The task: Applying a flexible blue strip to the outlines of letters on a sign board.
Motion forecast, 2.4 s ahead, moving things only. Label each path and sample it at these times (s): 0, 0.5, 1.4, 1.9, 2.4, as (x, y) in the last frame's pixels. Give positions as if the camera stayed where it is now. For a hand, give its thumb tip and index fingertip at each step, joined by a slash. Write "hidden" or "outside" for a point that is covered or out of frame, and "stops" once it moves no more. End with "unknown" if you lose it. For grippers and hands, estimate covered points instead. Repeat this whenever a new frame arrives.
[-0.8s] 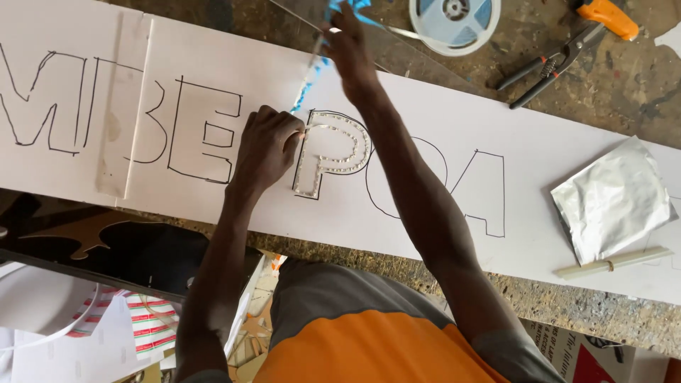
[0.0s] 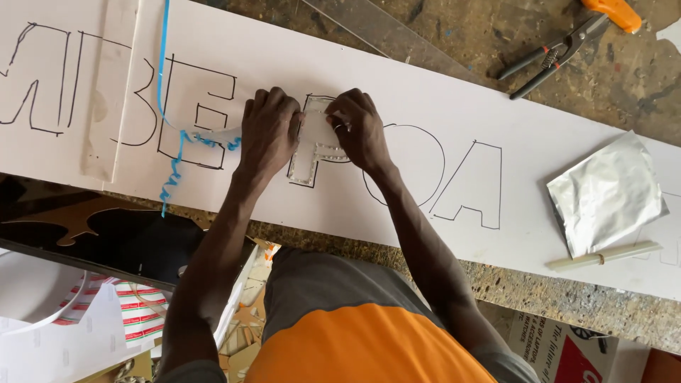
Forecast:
LED strip with blue backing: (236, 138) (243, 112) (245, 112) (251, 125) (258, 131)
left hand: (302, 115)/(295, 115) (296, 106)/(293, 95) (308, 126)/(305, 121) (311, 133)/(310, 133) (314, 143)/(314, 128)

